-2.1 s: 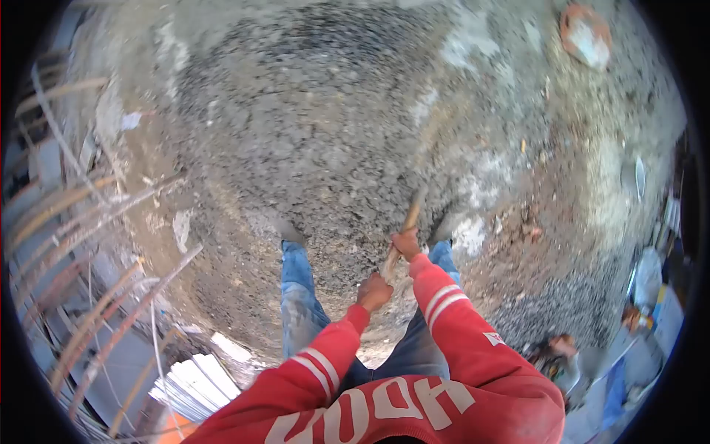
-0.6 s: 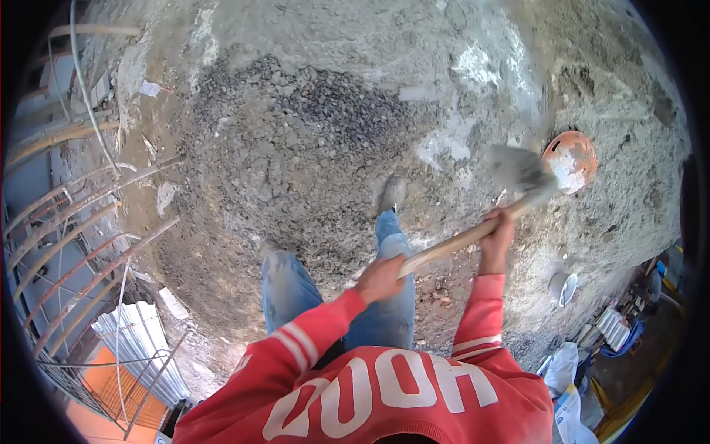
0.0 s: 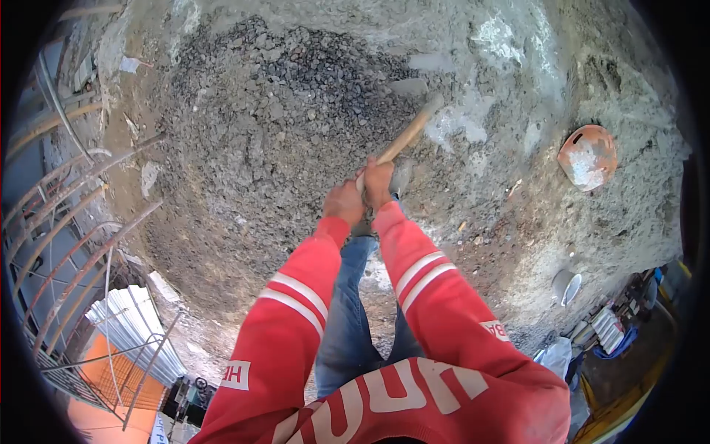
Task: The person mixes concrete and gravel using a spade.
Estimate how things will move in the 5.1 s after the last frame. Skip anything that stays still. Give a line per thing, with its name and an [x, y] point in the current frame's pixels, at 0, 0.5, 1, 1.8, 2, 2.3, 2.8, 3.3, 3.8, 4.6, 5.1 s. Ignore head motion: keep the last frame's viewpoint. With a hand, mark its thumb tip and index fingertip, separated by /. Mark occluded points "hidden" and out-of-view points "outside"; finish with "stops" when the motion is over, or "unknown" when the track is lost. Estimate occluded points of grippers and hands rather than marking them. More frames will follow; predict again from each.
wooden-handled spade: [404, 139] [296, 223] [477, 100] [393, 137] [360, 175] [296, 251] [302, 11] [376, 169] [321, 156] [374, 21] [360, 119]
left hand: [365, 199]/[354, 188] [234, 306]/[229, 291] [427, 190]/[422, 176] [380, 203]/[378, 208] [331, 269]/[328, 268] [261, 332]/[257, 325] [363, 136]/[354, 128] [409, 252]/[409, 258] [366, 228]/[366, 230] [399, 121]/[393, 115] [389, 188]/[389, 195]
right hand: [371, 155]/[371, 160] [280, 219]/[280, 224] [442, 122]/[461, 116] [377, 156]/[393, 152] [351, 163]/[352, 167] [275, 258]/[277, 262] [280, 58]/[297, 45] [379, 194]/[385, 184] [324, 178]/[331, 168] [359, 47]/[376, 34] [365, 140]/[375, 126]

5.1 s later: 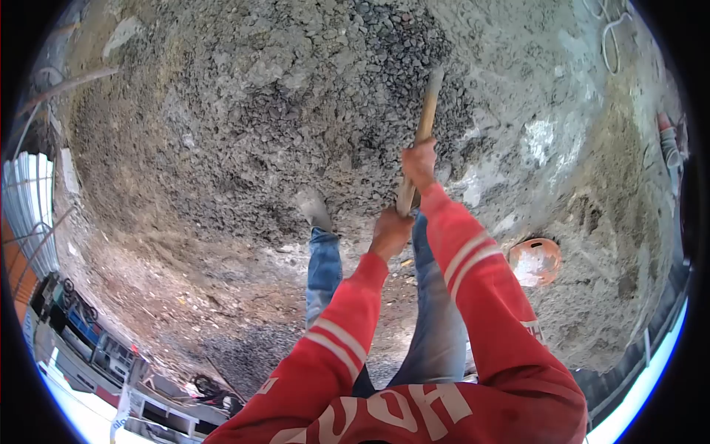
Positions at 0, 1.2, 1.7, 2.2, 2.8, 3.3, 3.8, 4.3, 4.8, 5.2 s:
wooden-handled spade: [424, 131] [450, 178] [450, 132] [383, 175] [442, 200] [470, 161] [411, 174] [289, 245] [513, 182] [468, 178]
left hand: [412, 218]/[407, 225] [322, 280]/[318, 259] [426, 217]/[421, 221] [338, 284]/[330, 290] [348, 295]/[343, 271] [436, 228]/[433, 226] [373, 260]/[364, 269] [214, 337]/[212, 322] [461, 236]/[460, 223] [440, 250]/[437, 246]
right hand: [406, 151]/[424, 145] [404, 203]/[416, 192] [421, 155]/[447, 147] [362, 170]/[360, 176] [415, 218]/[416, 217] [450, 166]/[466, 169] [385, 171]/[390, 175] [261, 274]/[259, 279] [491, 184]/[497, 189] [450, 191]/[464, 190]

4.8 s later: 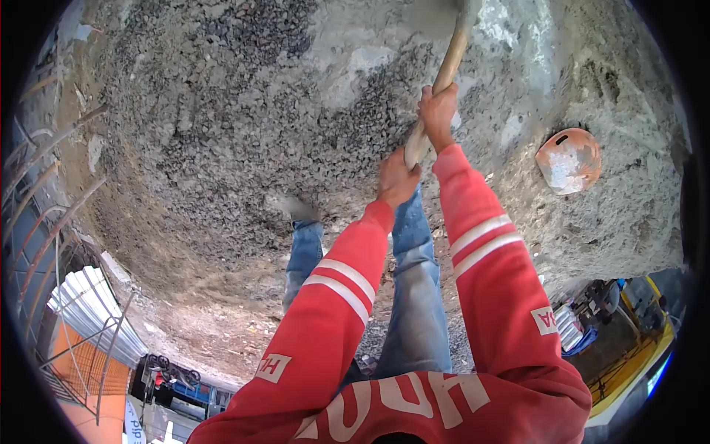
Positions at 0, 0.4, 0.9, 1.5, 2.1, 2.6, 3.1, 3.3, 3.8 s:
wooden-handled spade: [447, 72] [395, 100] [370, 157] [316, 207] [437, 97] [399, 161] [275, 238] [208, 278] [201, 232]
left hand: [414, 168]/[408, 153] [403, 194]/[398, 191] [373, 247]/[367, 244] [269, 319]/[263, 309] [431, 192]/[422, 187] [364, 238]/[352, 227] [226, 285]/[227, 270] [158, 336]/[157, 328] [206, 334]/[207, 312]
right hand: [423, 90]/[438, 92] [385, 124]/[405, 114] [358, 177]/[373, 171] [278, 258]/[283, 252] [421, 116]/[442, 111] [377, 170]/[382, 173] [285, 212]/[284, 216] [204, 263]/[204, 268] [192, 252]/[197, 253]

